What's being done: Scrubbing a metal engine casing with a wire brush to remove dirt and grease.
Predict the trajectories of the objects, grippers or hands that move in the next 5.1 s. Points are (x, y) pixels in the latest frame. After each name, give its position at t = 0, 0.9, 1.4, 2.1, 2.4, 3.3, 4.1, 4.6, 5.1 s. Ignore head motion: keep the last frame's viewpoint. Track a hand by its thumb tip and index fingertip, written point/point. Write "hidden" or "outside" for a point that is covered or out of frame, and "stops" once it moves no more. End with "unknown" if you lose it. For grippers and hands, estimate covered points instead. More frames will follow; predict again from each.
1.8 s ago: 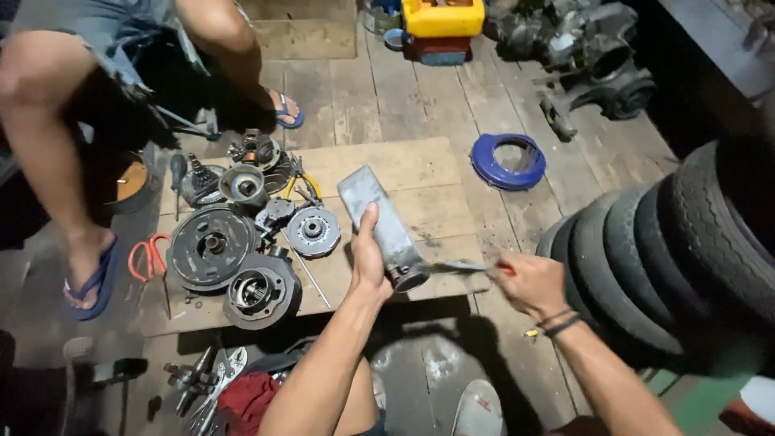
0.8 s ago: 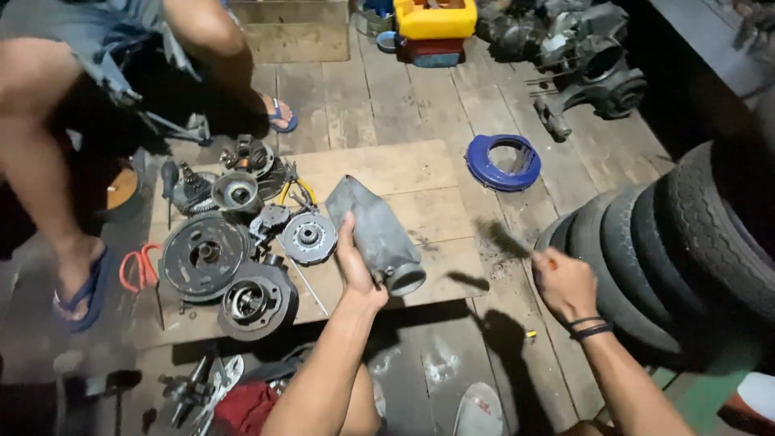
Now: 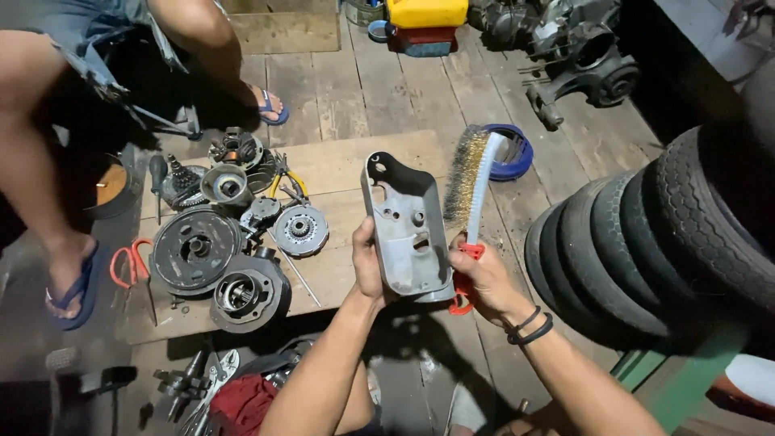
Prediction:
gray metal engine casing: (407, 230) (395, 210) (407, 222) (397, 229) (408, 231) (404, 224) (409, 227) (406, 222) (412, 235)
wire brush with red handle: (475, 212) (493, 211) (478, 275) (479, 251) (440, 290) (456, 275) (451, 258) (465, 210) (442, 225)
left hand: (370, 220)/(409, 201) (381, 204)/(376, 200) (397, 214)/(390, 209) (383, 223)/(390, 214) (390, 226)/(395, 218) (381, 221)/(387, 212) (389, 223)/(391, 221) (395, 213)/(392, 203) (442, 237)/(387, 202)
right hand: (446, 255)/(455, 259) (489, 241)/(499, 251) (484, 279)/(509, 263) (493, 260)/(516, 254) (448, 293)/(476, 282) (467, 273)/(486, 271) (469, 257)/(478, 268) (445, 232)/(467, 249) (432, 245)/(454, 260)

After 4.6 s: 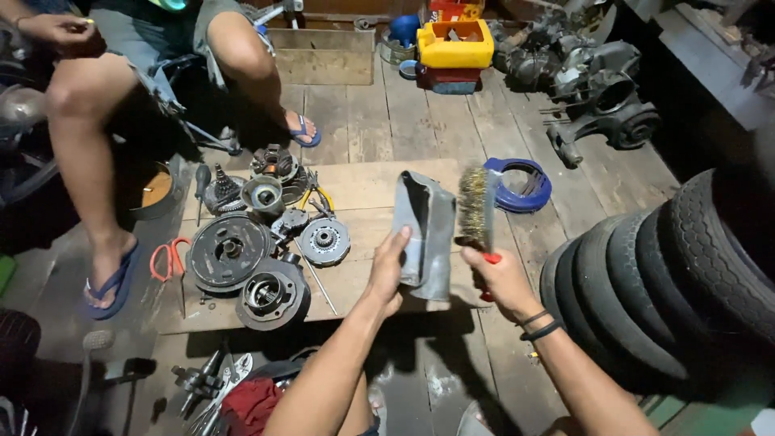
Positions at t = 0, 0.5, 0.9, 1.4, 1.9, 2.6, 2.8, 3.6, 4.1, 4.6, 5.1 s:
gray metal engine casing: (425, 234) (430, 248) (388, 232) (388, 225) (400, 231) (384, 231) (389, 234) (395, 236) (396, 238) (406, 240) (410, 242)
wire brush with red handle: (481, 230) (459, 242) (470, 260) (465, 294) (448, 303) (499, 271) (450, 305) (480, 292) (475, 296) (454, 322) (459, 326)
left hand: (416, 223)/(414, 217) (458, 250)/(409, 216) (387, 214)/(364, 213) (407, 232)/(358, 208) (430, 247)/(374, 209) (403, 246)/(349, 214) (421, 250)/(361, 212) (401, 247)/(375, 207) (390, 239)/(381, 213) (404, 243)/(395, 214) (409, 245)/(403, 216)
right hand: (461, 250)/(481, 268) (447, 260)/(468, 276) (486, 257)/(493, 291) (477, 292)/(499, 286) (459, 303)/(491, 296) (512, 275)/(547, 275) (462, 306)/(500, 298) (490, 301)/(517, 295) (491, 302)/(502, 293) (476, 327)/(484, 306) (473, 326)/(496, 313)

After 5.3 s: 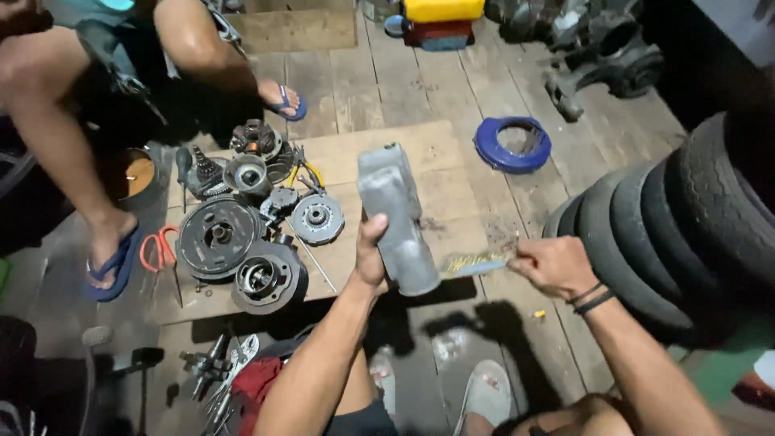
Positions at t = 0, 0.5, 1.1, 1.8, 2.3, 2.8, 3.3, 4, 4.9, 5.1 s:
gray metal engine casing: (397, 218) (395, 215) (392, 214) (400, 218) (396, 215) (396, 220) (408, 219) (384, 214) (369, 210) (388, 212)
wire brush with red handle: (487, 263) (500, 251) (492, 264) (454, 262) (433, 284) (466, 271) (443, 284) (495, 237) (489, 241) (525, 203)
left hand: (386, 214)/(393, 199) (386, 216)/(387, 195) (376, 219)/(402, 201) (383, 216)/(406, 210) (382, 200)/(395, 200) (367, 205)/(401, 195) (383, 209)/(414, 199) (348, 198)/(390, 181) (323, 201)/(373, 183) (347, 204)/(385, 180)
right hand: (508, 265)/(533, 263) (520, 250)/(541, 258) (504, 264)/(507, 262) (469, 261)/(478, 264) (458, 282)/(471, 271) (486, 272)/(493, 261) (464, 275)/(486, 276) (519, 239)/(514, 257) (518, 246)/(530, 255) (507, 229)/(516, 247)

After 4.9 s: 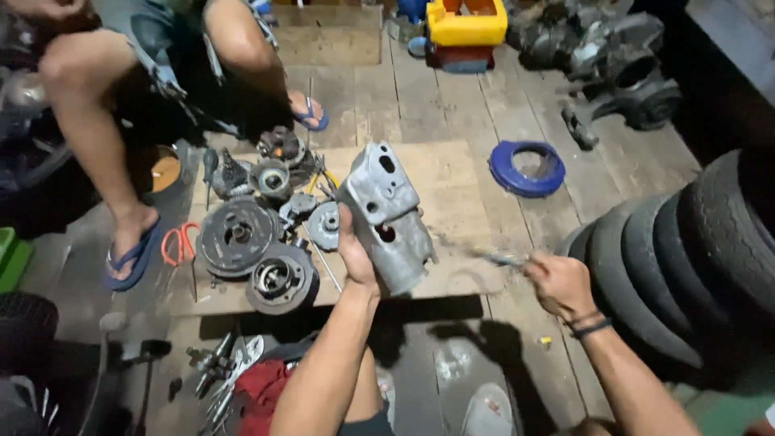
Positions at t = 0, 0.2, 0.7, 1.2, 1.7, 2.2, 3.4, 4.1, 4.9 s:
gray metal engine casing: (386, 218) (404, 222) (408, 225) (420, 222) (432, 213) (433, 229) (414, 216) (389, 221) (399, 221)
wire brush with red handle: (499, 258) (537, 224) (488, 226) (487, 224) (505, 239) (450, 311) (448, 318) (483, 238) (489, 219)
left hand: (343, 206)/(392, 192) (365, 210)/(403, 191) (365, 216)/(400, 190) (400, 198)/(393, 186) (425, 224)/(378, 174) (425, 219)/(392, 182) (385, 217)/(403, 198) (372, 188)/(382, 208) (382, 192)/(391, 206)
right hand: (527, 265)/(539, 275) (517, 248)/(525, 266) (453, 264)/(469, 268) (458, 251)/(473, 258) (474, 248)/(482, 246) (473, 269)/(466, 264) (466, 267)/(459, 270) (482, 263)/(499, 266) (468, 246)/(479, 255)

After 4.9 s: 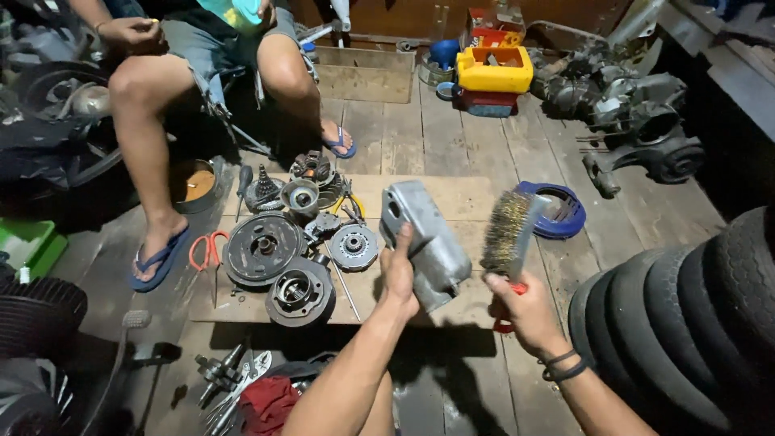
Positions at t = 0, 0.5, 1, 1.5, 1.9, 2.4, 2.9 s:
gray metal engine casing: (425, 243) (431, 241) (437, 243) (422, 239) (399, 227) (404, 233) (412, 233)
wire brush with red handle: (511, 252) (500, 242) (503, 258) (470, 318) (471, 301) (471, 301) (467, 296)
left hand: (412, 214)/(418, 229) (428, 225)/(422, 223) (428, 220)/(423, 227) (408, 225)/(392, 225) (385, 231)/(371, 236) (384, 236)/(374, 243) (393, 227)/(374, 234)
right hand: (489, 276)/(500, 286) (468, 270)/(483, 273) (492, 275)/(499, 273) (492, 326)/(490, 322) (489, 309)/(487, 305) (492, 311)/(492, 311) (479, 305)/(485, 312)

